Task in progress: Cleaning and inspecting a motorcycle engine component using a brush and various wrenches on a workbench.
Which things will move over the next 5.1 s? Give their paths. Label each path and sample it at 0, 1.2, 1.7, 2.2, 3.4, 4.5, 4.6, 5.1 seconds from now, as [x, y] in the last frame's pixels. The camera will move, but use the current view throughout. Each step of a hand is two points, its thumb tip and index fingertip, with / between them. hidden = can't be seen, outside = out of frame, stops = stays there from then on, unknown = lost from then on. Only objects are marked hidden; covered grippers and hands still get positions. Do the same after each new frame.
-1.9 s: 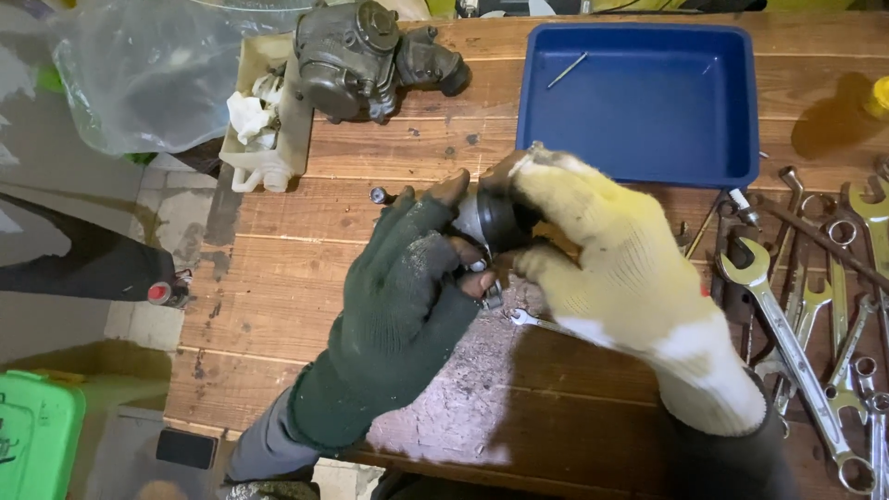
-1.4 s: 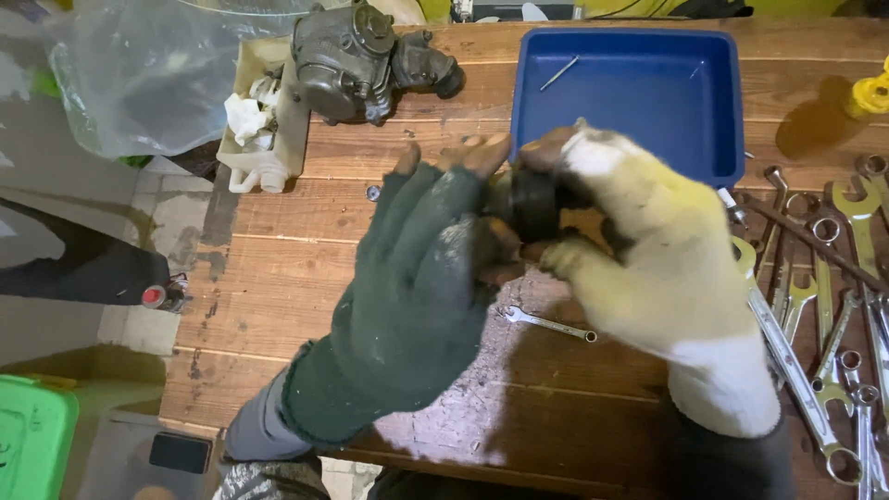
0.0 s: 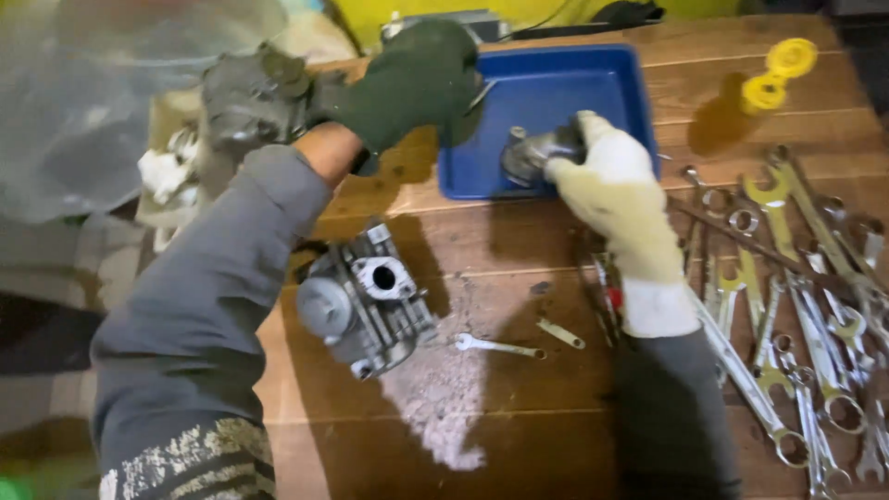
finned metal cylinder head: [364, 306] [393, 295] [395, 290] [392, 290] [378, 303] [421, 302] stops
intake elbow with black rubber collar: [545, 151] [521, 157] stops
large silver combination wrench: [731, 364] [731, 364] [731, 364] [731, 364] [731, 364] [640, 332] [573, 404] [468, 406]
left hand: [474, 72]/[456, 83] [294, 260]/[323, 231] [292, 262]/[294, 215] [271, 278]/[294, 225] [251, 275]/[276, 277] [311, 323]/[309, 304] [308, 323]/[306, 293] [307, 308]/[315, 248]
right hand: [556, 165]/[582, 114] [508, 399]/[517, 383] [516, 405]/[527, 391] [515, 401]/[524, 388] [530, 396]/[554, 360] [603, 413]/[621, 353] [568, 421]/[585, 358] [471, 439]/[464, 375]

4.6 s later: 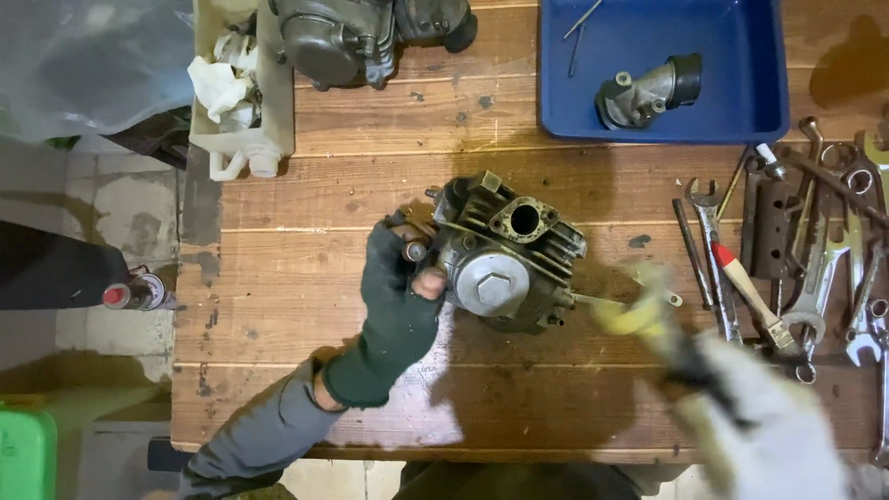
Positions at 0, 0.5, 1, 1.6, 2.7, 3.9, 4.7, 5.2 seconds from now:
finned metal cylinder head: [506, 253] [506, 256] [504, 254] [507, 255] [509, 255] [508, 253] [475, 220] [487, 225]
large silver combination wrench: [694, 364] [582, 363] [595, 364] [580, 347] [651, 258] [698, 295] stops
left hand: [433, 272]/[421, 238] [434, 255]/[438, 188] [441, 263]/[467, 195] [445, 255]/[467, 194] [450, 238]/[485, 182] [429, 238]/[439, 172] [428, 251]/[433, 177] [434, 237]/[450, 180]
right hand: [695, 382]/[710, 319] [588, 395]/[576, 331] [604, 391]/[599, 337] [588, 376]/[561, 307] [581, 257]/[660, 274] [645, 286]/[663, 258] [485, 336]/[470, 267] [477, 329]/[487, 243]

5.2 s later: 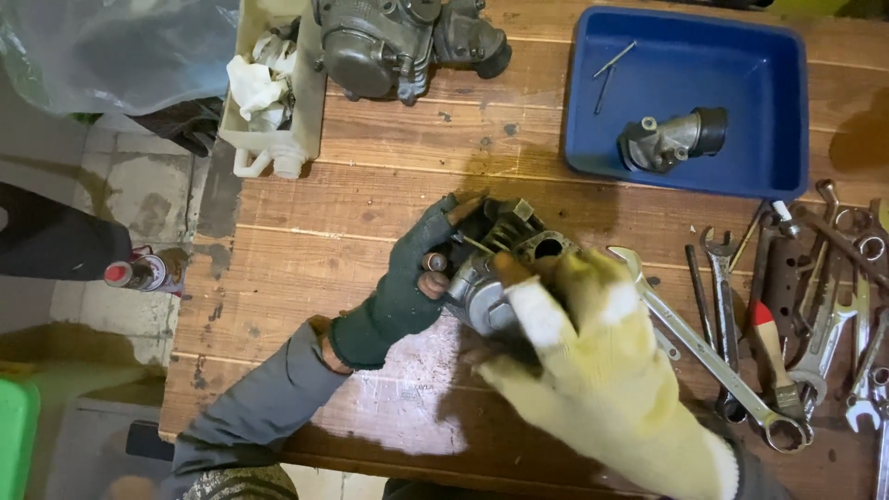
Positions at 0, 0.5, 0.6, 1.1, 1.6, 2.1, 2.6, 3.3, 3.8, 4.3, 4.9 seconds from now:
left hand: [452, 259]/[474, 204] [437, 281]/[476, 205] [438, 283]/[475, 206] [441, 281]/[476, 205] [440, 278]/[476, 204] [441, 275]/[478, 205] [444, 273]/[478, 205] [446, 268]/[476, 207] [450, 276]/[476, 206] [438, 280]/[475, 206] [447, 268]/[475, 207]
right hand: [484, 355]/[508, 273] [489, 354]/[499, 275] [500, 346]/[481, 297] [485, 365]/[473, 300] [476, 361]/[489, 273] [482, 360]/[505, 265] [498, 354]/[477, 279] [505, 345]/[476, 279] [494, 357]/[465, 288] [476, 355]/[488, 271] [501, 346]/[471, 283]

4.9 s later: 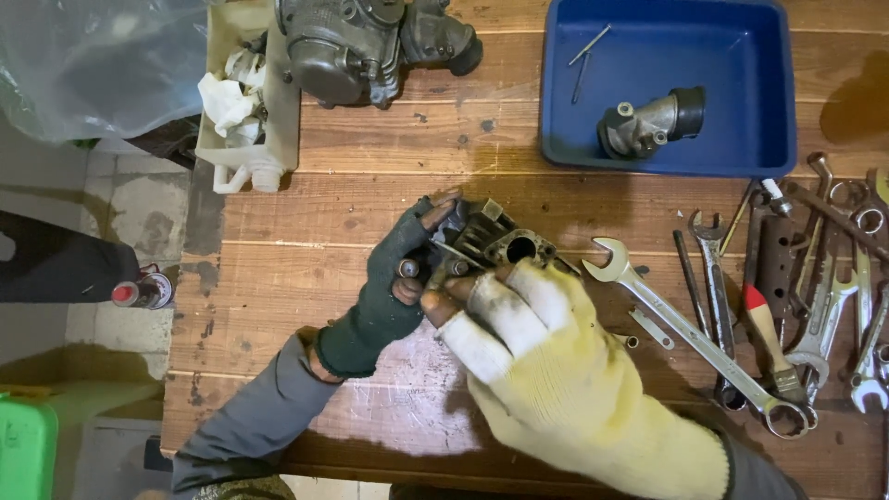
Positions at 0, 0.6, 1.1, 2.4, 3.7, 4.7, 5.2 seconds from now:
finned metal cylinder head: [488, 247] [487, 247] [486, 249] [485, 249] [486, 250] [502, 281] [501, 284]
round silver valve cap with hex top: hidden hidden [456, 317] hidden hidden [772, 102] [762, 87]
right hand: [476, 349]/[438, 289] [463, 369]/[438, 290] [466, 348]/[449, 271] [469, 354]/[452, 276] [461, 349]/[456, 278] [806, 137]/[798, 104] [796, 79]/[802, 59]

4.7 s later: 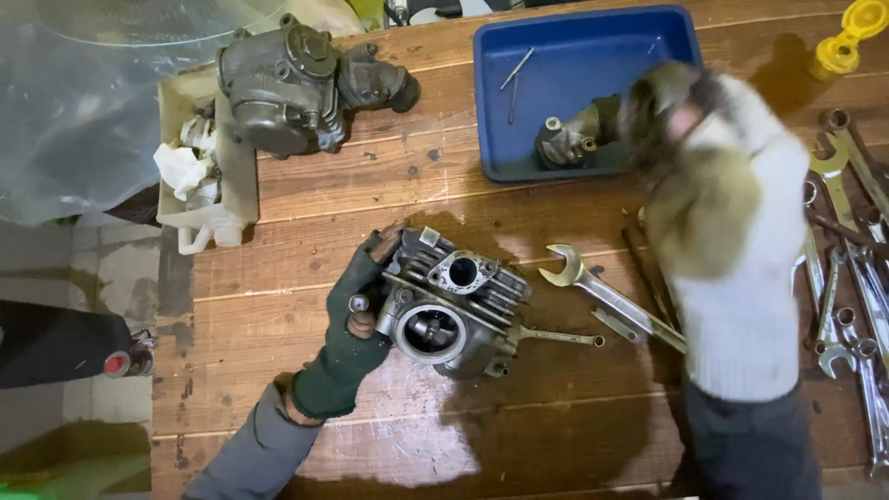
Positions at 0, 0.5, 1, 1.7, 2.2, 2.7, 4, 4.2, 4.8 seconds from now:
finned metal cylinder head: [451, 303] [452, 306] [451, 307] [444, 311] [458, 309] [435, 302] [429, 293] [431, 290] [452, 293]
round silver valve cap with hex top: [645, 111] [664, 90] [636, 91] [629, 120] stops
left hand: [374, 306]/[390, 243] [367, 304]/[397, 239] [364, 321]/[390, 239] [366, 309]/[389, 245] [379, 265]/[403, 263] [363, 276]/[377, 287] [402, 360]/[411, 254] [407, 358]/[416, 253] [464, 373]/[421, 266]
right hand: [676, 139]/[661, 111] [688, 81]/[694, 62] [640, 94]/[645, 72] [488, 399]/[510, 258] [451, 392]/[514, 246] [458, 338]/[480, 240] [637, 328]/[632, 286] [762, 359]/[765, 322] [639, 342]/[650, 304]

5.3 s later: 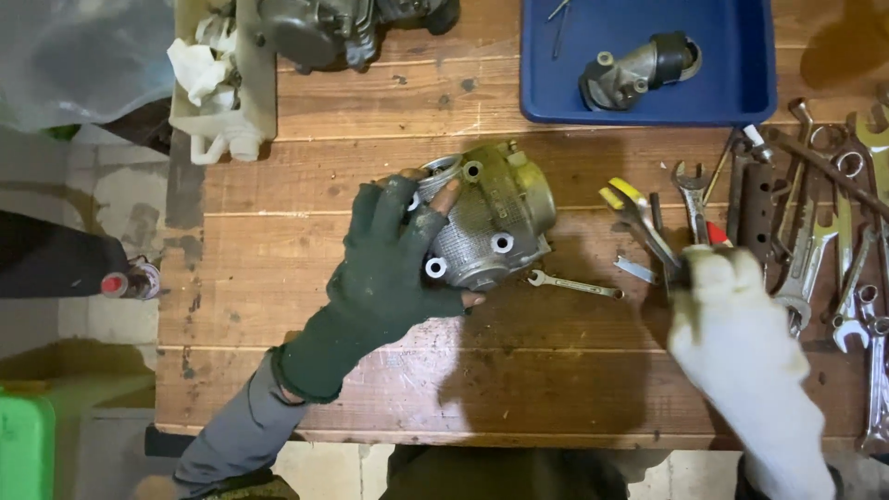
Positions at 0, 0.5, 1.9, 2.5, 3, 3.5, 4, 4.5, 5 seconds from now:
finned metal cylinder head: [483, 218] [480, 221] [480, 221] [483, 220] [484, 224] [490, 221] [506, 221] [483, 214] [464, 192]
grey metal valve cap: [483, 279] [483, 279] [484, 279] [479, 283] [483, 306] [537, 308] [537, 308] [570, 291] [575, 248]
large silver combination wrench: [683, 275] [675, 305] [682, 210] [695, 154] [762, 172] [626, 328] [613, 335] stops
left hand: [485, 301]/[453, 187] [484, 304]/[451, 189] [488, 301]/[450, 188] [467, 281]/[477, 203] [485, 298]/[471, 193] [497, 298]/[463, 193] [525, 306]/[485, 196] [493, 279]/[461, 203] [465, 254]/[426, 164]
right hand: [689, 299]/[692, 259] [628, 308]/[616, 288] [631, 266]/[598, 242] [566, 255]/[588, 236] [627, 266]/[628, 268] [612, 355]/[558, 319] [582, 346]/[563, 315] [526, 301]/[542, 227] [527, 239]/[536, 203]

